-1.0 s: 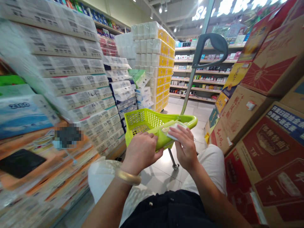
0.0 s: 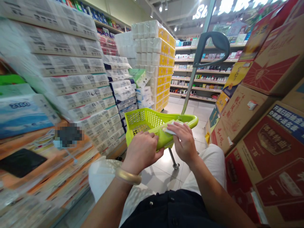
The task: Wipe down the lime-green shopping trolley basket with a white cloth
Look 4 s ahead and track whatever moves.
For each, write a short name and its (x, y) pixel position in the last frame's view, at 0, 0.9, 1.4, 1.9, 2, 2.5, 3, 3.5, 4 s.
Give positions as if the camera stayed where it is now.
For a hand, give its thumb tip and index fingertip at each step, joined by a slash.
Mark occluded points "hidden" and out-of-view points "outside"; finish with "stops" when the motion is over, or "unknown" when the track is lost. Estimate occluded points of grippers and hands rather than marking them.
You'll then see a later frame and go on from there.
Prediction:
white cloth: (171, 129) (174, 124) (175, 131) (182, 130) (186, 128) (181, 132) (180, 132) (188, 130) (193, 129)
left hand: (162, 148)/(156, 144) (161, 148)/(153, 143) (160, 146)/(150, 145) (152, 145)/(146, 144) (152, 145)/(146, 143) (154, 135)/(153, 127) (177, 141)/(174, 123) (178, 139)/(172, 126) (175, 142)/(171, 127)
right hand: (175, 135)/(165, 130) (175, 129)/(166, 126) (179, 135)/(170, 130) (184, 135)/(175, 128) (186, 134)/(178, 127) (183, 137)/(174, 131) (184, 137)/(175, 131) (190, 136)/(182, 129) (192, 136)/(185, 128)

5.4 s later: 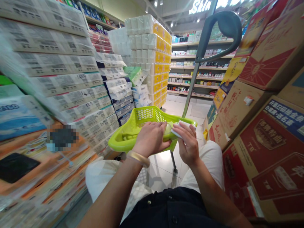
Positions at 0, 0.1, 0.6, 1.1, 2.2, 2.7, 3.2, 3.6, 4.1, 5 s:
white cloth: (178, 130) (183, 128) (187, 127) (191, 125) (190, 129) (188, 131) (185, 135) (185, 135) (189, 131) (192, 128)
left hand: (170, 141)/(167, 126) (171, 141)/(167, 126) (170, 141)/(167, 126) (170, 141)/(167, 125) (168, 143)/(165, 127) (165, 142)/(162, 128) (163, 142)/(161, 127) stops
right hand: (182, 134)/(174, 128) (184, 133)/(176, 126) (187, 130)/(179, 125) (192, 130)/(186, 124) (191, 133)/(184, 127) (189, 134)/(182, 129) (188, 136)/(181, 132) (188, 137)/(181, 132) (191, 134)/(186, 129) (193, 132)/(187, 127)

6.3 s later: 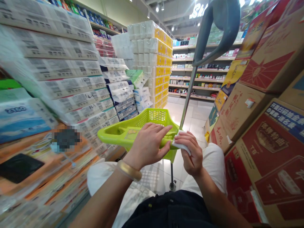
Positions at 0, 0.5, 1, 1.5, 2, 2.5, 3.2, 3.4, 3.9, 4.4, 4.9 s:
white cloth: (181, 144) (179, 143) (180, 140) (181, 142) (178, 148) (180, 149) (185, 151) (184, 150) (184, 147) (183, 144) (181, 144)
left hand: (169, 141)/(171, 128) (166, 140)/(162, 147) (162, 141)/(159, 149) stops
right hand: (183, 147)/(176, 142) (181, 145)/(173, 142) (183, 144)/(175, 141) (184, 146)/(176, 142) (182, 151)/(174, 147) (185, 153)/(178, 149) (186, 154)/(182, 147) (185, 154)/(181, 147) (184, 149)/(181, 142) (184, 149)/(180, 141) (182, 148)/(177, 140)

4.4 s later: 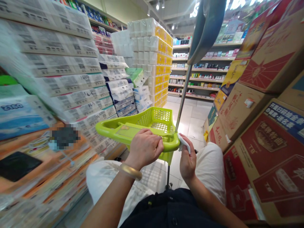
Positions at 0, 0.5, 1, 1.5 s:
white cloth: (184, 142) (182, 143) (178, 148) (175, 149)
right hand: (184, 148)/(180, 139) (183, 146)/(177, 139) (180, 151)/(174, 144) (176, 154)/(174, 143)

